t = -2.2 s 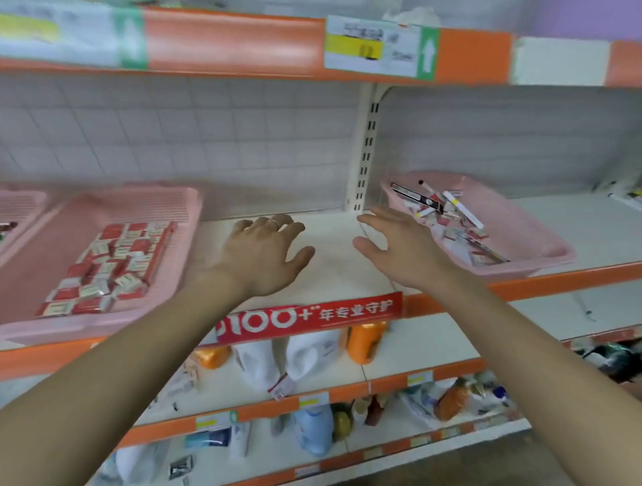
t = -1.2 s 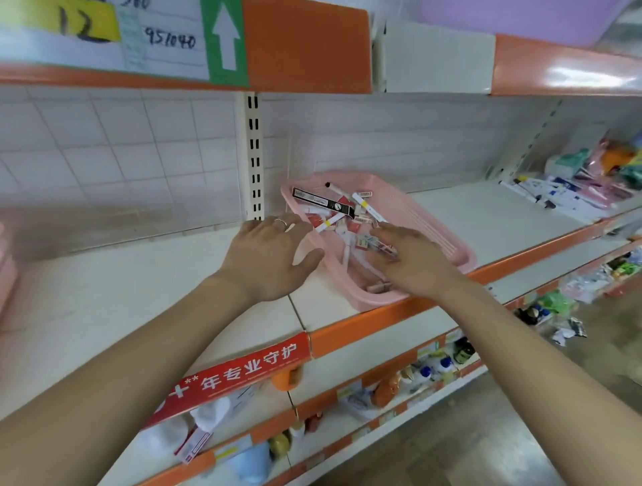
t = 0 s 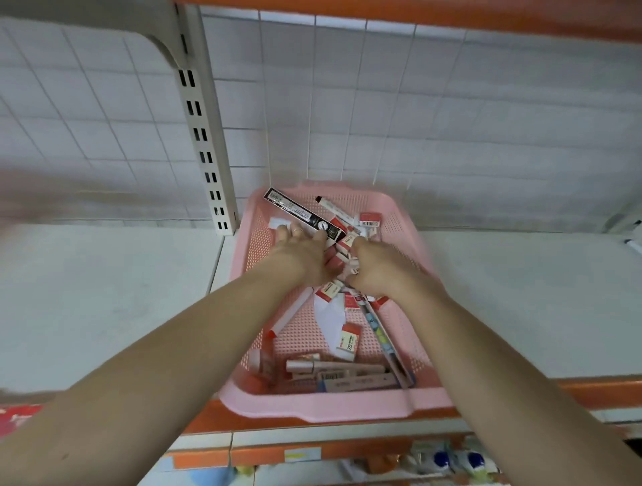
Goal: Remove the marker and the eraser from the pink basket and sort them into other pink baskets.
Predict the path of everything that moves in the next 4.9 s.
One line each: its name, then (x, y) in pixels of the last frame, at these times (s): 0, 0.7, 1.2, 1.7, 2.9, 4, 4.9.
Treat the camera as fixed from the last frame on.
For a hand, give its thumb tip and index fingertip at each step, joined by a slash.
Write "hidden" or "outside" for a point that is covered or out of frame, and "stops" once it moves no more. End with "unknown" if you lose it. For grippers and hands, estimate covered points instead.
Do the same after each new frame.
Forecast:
white marker with yellow band: hidden hidden (367, 240) (363, 224) (337, 201) outside outside
white marker with yellow band: hidden hidden hidden (302, 244) (275, 217) outside outside
handful of red and white erasers: (341, 251) (349, 247) (330, 238) (326, 232) (296, 227) outside outside
long black refill box: (304, 214) (304, 214) (302, 198) (280, 206) (280, 206) hidden hidden
left hand: (342, 268)/(316, 244) (343, 277)/(324, 244) (328, 231)/(317, 224) (344, 215)/(342, 226) (308, 202)/(307, 209) outside outside
right hand: (350, 279)/(354, 251) (347, 266)/(353, 261) (337, 251)/(351, 239) (330, 242)/(342, 210) (342, 214)/(343, 170) outside outside

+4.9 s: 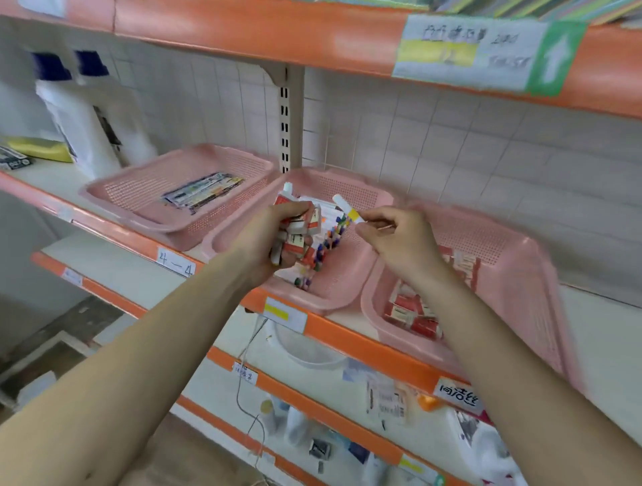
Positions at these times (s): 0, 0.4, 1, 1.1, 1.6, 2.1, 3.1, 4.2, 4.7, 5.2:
white marker with yellow band: (350, 211) (272, 215) (272, 242) stops
white marker with yellow band: (283, 222) (220, 203) (225, 208) (233, 203) (312, 202) (344, 203) (382, 212) (392, 199) (405, 205) (396, 207)
handful of red and white erasers: (298, 230) (234, 208) (241, 211) (248, 206) (327, 200) (358, 204) (399, 219) (402, 215) (414, 225) (403, 223)
red and white eraser: hidden hidden hidden hidden (336, 230) (431, 231) hidden hidden hidden hidden
left hand: (312, 209)/(309, 219) (249, 191)/(242, 196) (256, 194)/(253, 198) (263, 188)/(261, 194) (338, 186)/(343, 192) (371, 191)/(375, 195) (411, 206)/(409, 211) (411, 207)/(409, 203) (429, 213)/(424, 214) (426, 202)/(416, 210)
right hand: (358, 226)/(356, 215) (300, 232)/(296, 221) (275, 242)/(273, 235) (272, 228)/(269, 222) (341, 233)/(336, 230) (440, 238)/(436, 239) (411, 230)/(416, 198) (449, 253)/(445, 252) (411, 230)/(428, 209) (474, 261)/(472, 253)

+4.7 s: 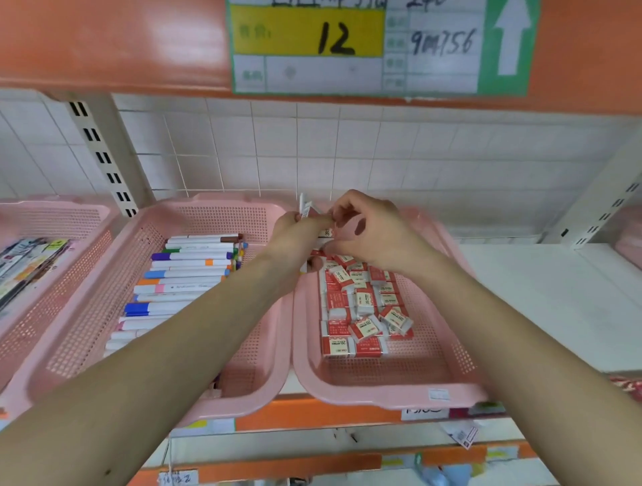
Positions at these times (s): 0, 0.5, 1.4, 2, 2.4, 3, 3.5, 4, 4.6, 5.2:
white marker with yellow band: (303, 220) (294, 228) (328, 248) (328, 265) (330, 265) (319, 256) (322, 257) (325, 262) (272, 259) (149, 233)
handful of red and white erasers: (321, 240) (309, 243) (344, 254) (342, 269) (350, 270) (332, 265) (340, 266) (346, 273) (344, 274) hidden
left hand: (333, 223)/(327, 223) (326, 212)/(317, 223) (351, 236)/(359, 243) (354, 257)/(354, 260) (359, 260)/(359, 266) (336, 235)/(339, 247) (355, 239)/(354, 255) (364, 249)/(362, 262) (268, 254)/(281, 258) (130, 248)/(147, 246)
right hand: (321, 252)/(332, 222) (386, 251)/(382, 245) (356, 255)/(361, 242) (386, 305)/(394, 298) (348, 288)/(358, 266) (369, 273)/(367, 261) (353, 257)/(354, 246) (344, 282)/(350, 243) (341, 296)/(347, 284) (187, 242)/(189, 214)

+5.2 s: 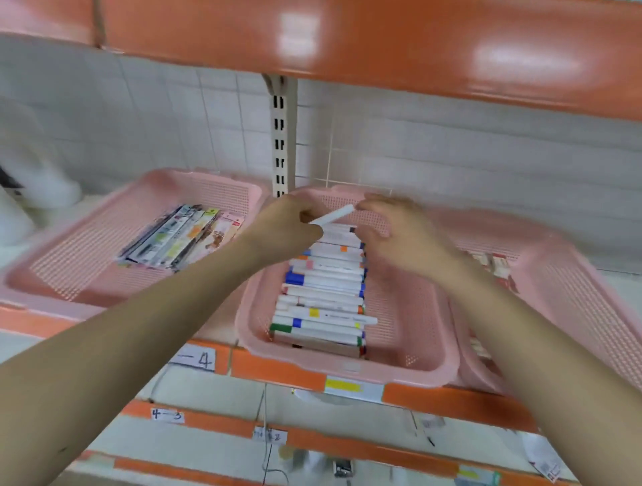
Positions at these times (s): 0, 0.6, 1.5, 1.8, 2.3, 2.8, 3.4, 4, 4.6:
white marker with yellow band: (329, 216) (215, 216) (342, 225) (342, 222) (336, 222) stops
left hand: (313, 227)/(326, 227) (196, 222)/(212, 215) (325, 216)/(336, 213) (328, 219)/(331, 216) (317, 233)/(319, 213) (466, 310)/(453, 270) outside outside outside
right hand: (359, 229)/(356, 204) (264, 225)/(259, 205) (361, 240)/(361, 225) (355, 242)/(359, 233) (363, 243)/(374, 220) (541, 331)/(550, 292) outside outside outside

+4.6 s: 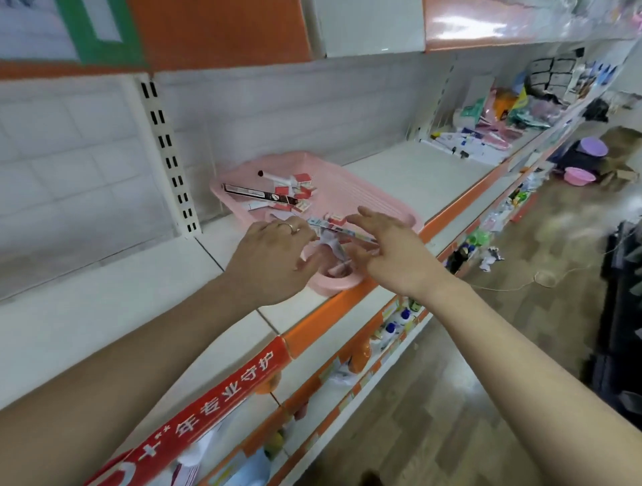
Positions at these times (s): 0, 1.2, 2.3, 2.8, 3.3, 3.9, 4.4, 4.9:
light blue pen refill packet: (343, 231) (334, 210) (343, 234) (350, 165) (302, 170) outside hidden hidden
pair of white markers, red and green tipped: hidden (322, 206) (348, 255) (347, 196) (257, 212) hidden hidden hidden
red and white eraser: hidden (345, 248) hidden (348, 213) (276, 202) outside hidden hidden
left hand: (319, 253)/(308, 243) (319, 229)/(317, 216) (348, 267)/(350, 253) (352, 220)/(363, 213) (272, 197)/(272, 208) unknown
right hand: (349, 246)/(344, 214) (336, 220)/(341, 218) (351, 249)/(348, 239) (340, 182)/(340, 178) (286, 188)/(281, 185) outside unknown

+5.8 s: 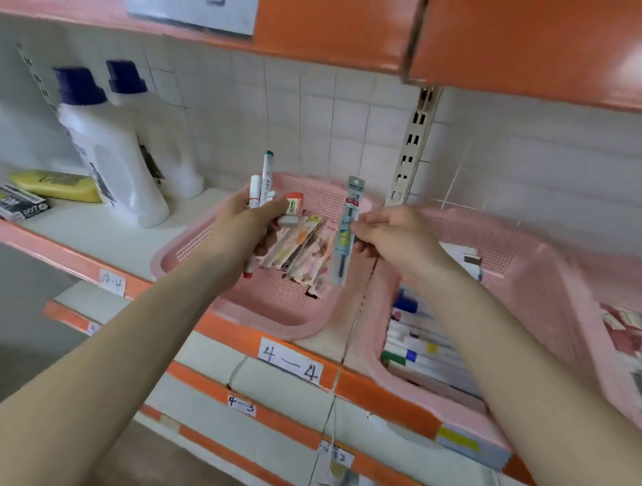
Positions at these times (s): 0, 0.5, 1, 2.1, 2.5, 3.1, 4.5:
light blue pen refill packet: (345, 233) (301, 238) hidden (324, 248) stops
pair of white markers, red and green tipped: (260, 195) (245, 182) (302, 191) outside outside outside (573, 345)
red and white eraser: (291, 208) (267, 202) (325, 212) outside outside hidden hidden
left hand: (285, 202)/(274, 208) (263, 195)/(256, 196) (320, 205)/(316, 210) outside outside outside (580, 367)/(568, 378)
right hand: (351, 227)/(353, 229) (315, 235)/(311, 237) (319, 228)/(335, 205) outside outside outside (598, 361)/(583, 331)

